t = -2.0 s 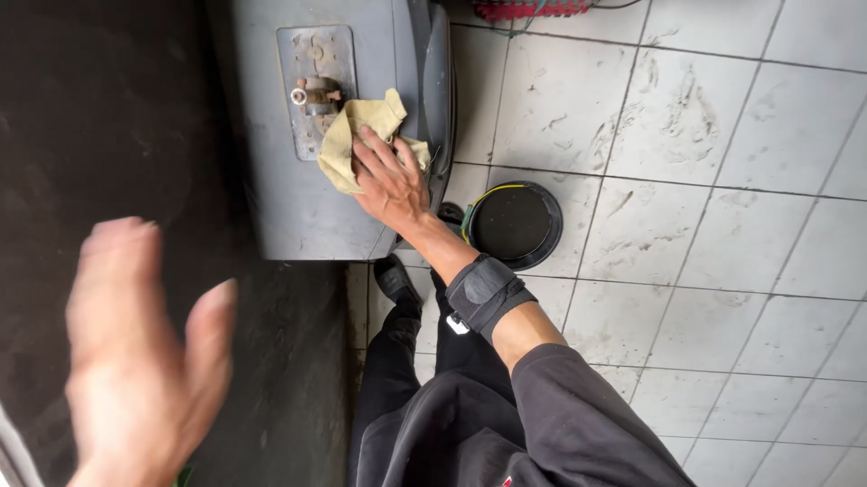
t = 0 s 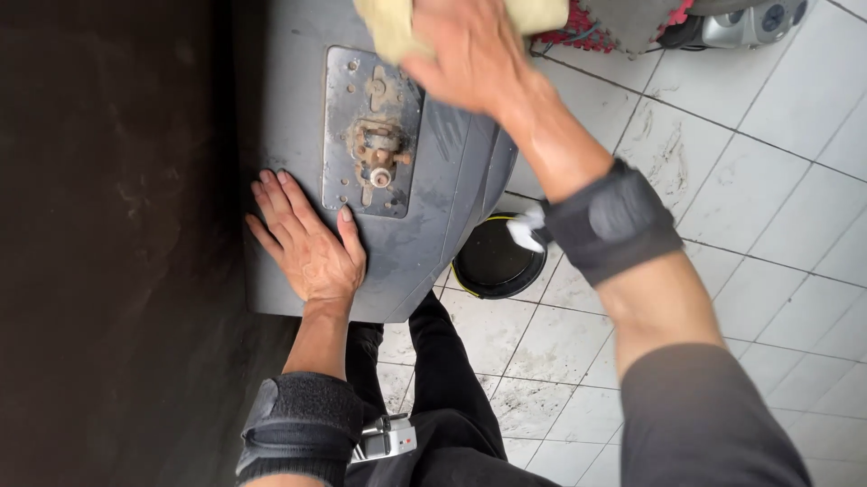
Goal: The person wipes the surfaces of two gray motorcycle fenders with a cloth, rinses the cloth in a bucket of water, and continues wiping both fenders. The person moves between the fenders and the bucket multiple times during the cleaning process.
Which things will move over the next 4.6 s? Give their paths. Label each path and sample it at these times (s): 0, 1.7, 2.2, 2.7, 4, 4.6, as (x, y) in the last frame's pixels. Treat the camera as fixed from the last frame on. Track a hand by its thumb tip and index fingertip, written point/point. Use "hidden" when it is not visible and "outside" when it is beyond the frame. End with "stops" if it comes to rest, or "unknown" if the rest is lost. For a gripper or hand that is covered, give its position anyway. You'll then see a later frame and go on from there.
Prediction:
pale yellow cloth: hidden (494, 79) (515, 97) hidden (441, 278) (444, 283)
left hand: (345, 209)/(277, 175) (348, 207)/(279, 174) (346, 210)/(277, 179) (348, 210)/(279, 180) (324, 205)/(269, 179) (309, 192)/(258, 162)

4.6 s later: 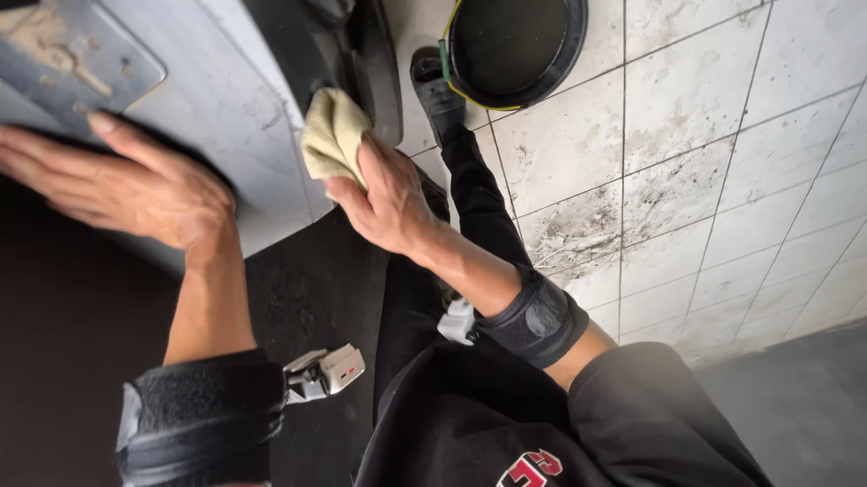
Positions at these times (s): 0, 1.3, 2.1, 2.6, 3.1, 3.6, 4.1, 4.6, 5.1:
pale yellow cloth: (335, 135) (328, 193) (193, 84) (151, 144) (227, 187) (164, 279) (127, 179) (153, 191) (60, 209)
left hand: (105, 135)/(12, 142) (143, 116)/(55, 147) (102, 129)/(56, 119) (68, 177)/(35, 140) (57, 228)/(43, 182) (208, 311)/(115, 280) (175, 146)/(59, 81) (219, 234)/(149, 175) (151, 241)/(19, 199)
right hand: (331, 170)/(339, 131) (339, 229)/(325, 221) (228, 138)/(185, 110) (188, 187)/(145, 159) (249, 227)/(218, 209) (170, 247)/(152, 231) (124, 1)/outside outside outside

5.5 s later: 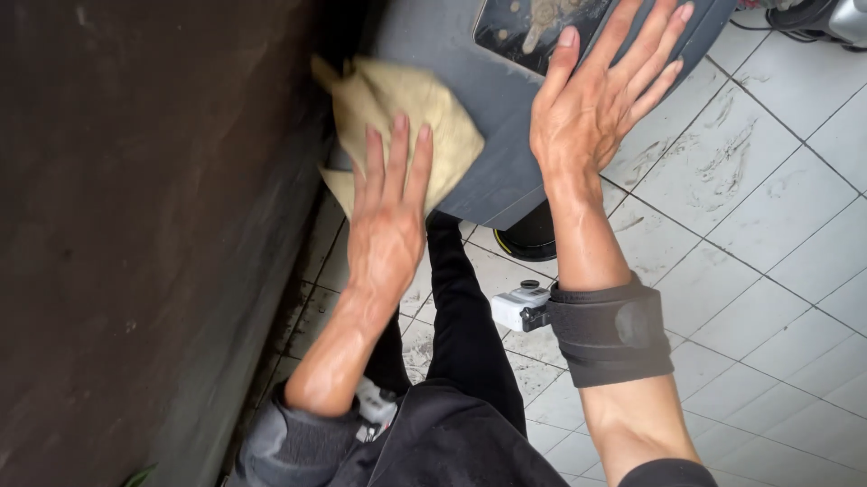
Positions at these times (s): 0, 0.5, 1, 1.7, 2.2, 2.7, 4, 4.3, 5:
pale yellow cloth: (400, 133) outside outside (478, 3) (467, 76) outside hidden hidden (461, 168)
left hand: (394, 204)/(424, 128) (515, 5)/outside outside (504, 51)/outside (500, 118)/(476, 29) outside unknown
right hand: (578, 40)/outside (578, 37)/outside (601, 47)/outside (569, 44)/outside (573, 39)/outside (571, 67)/outside (572, 49)/outside stops

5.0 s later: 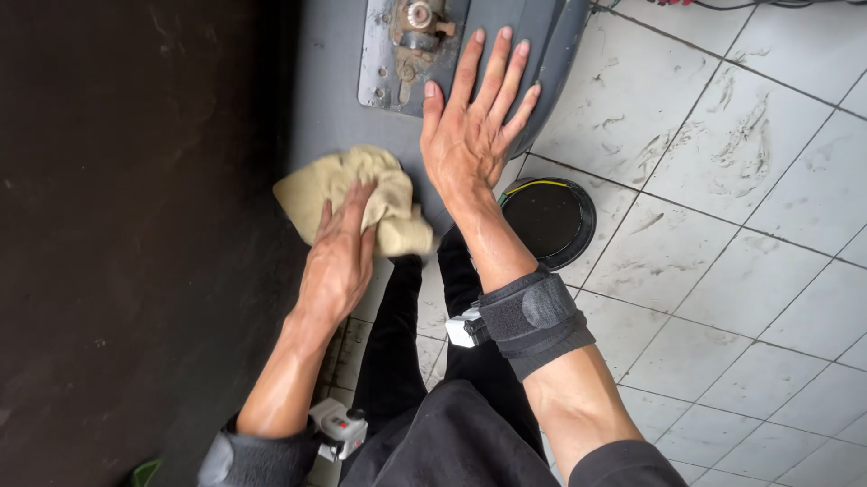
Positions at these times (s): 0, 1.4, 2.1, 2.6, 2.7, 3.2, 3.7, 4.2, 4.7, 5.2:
pale yellow cloth: (352, 198) outside (472, 39) (446, 90) (432, 115) outside outside outside outside outside
left hand: (369, 227)/(364, 178) (401, 107)/(327, 56) (392, 110)/(333, 59) (391, 108)/(339, 58) (389, 106)/(338, 56) (412, 108)/(335, 56) (417, 118)/(338, 65) (415, 113)/(335, 59) stops
right hand: (432, 88)/(480, 38) outside (459, 78)/(440, 41) (446, 118)/(442, 67) (450, 147)/(426, 107) outside outside outside outside unknown

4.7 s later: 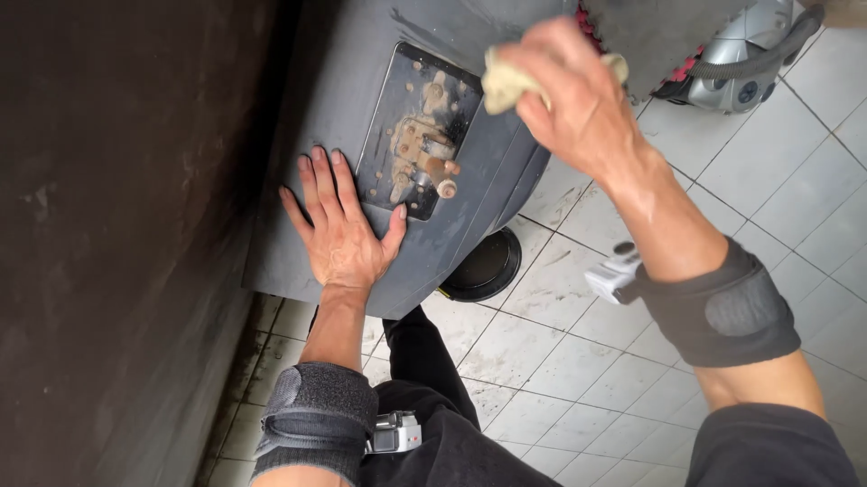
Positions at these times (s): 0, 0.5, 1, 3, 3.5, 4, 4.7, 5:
pale yellow cloth: (522, 78) (537, 66) (550, 54) hidden outside (437, 2) (450, 18) (572, 73)

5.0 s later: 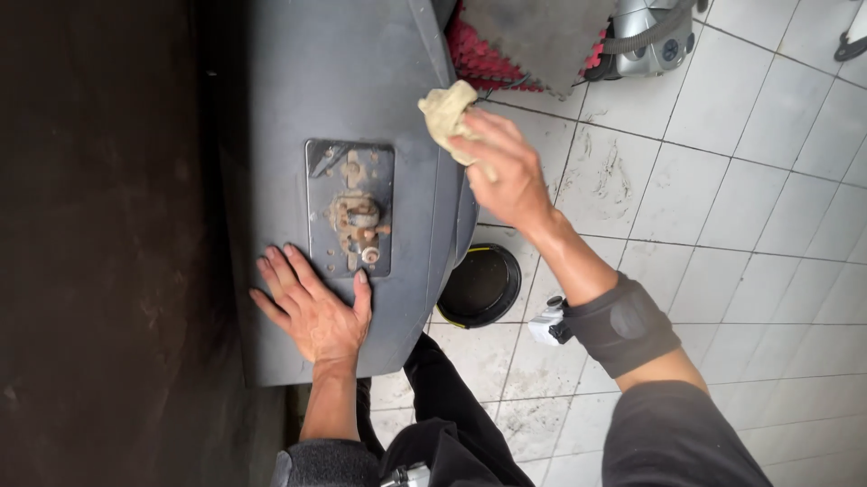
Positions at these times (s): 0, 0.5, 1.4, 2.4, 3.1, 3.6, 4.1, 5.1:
pale yellow cloth: (450, 119) (439, 61) (440, 32) (490, 115) (484, 192) (519, 287) (610, 333) (467, 271)
left hand: (362, 271)/(285, 247) (363, 267)/(288, 246) (363, 264)/(292, 244) (362, 267)/(295, 246) (364, 271)/(301, 250) (365, 270)/(297, 249) (356, 269)/(290, 248) (317, 264)/(259, 241)
right hand: (477, 152)/(455, 130) (433, 77)/(429, 33) (460, 29)/(451, 5) (472, 132)/(487, 100) (466, 255)/(462, 240) (534, 301)/(523, 300) (683, 339)/(623, 281) (426, 297)/(469, 271)

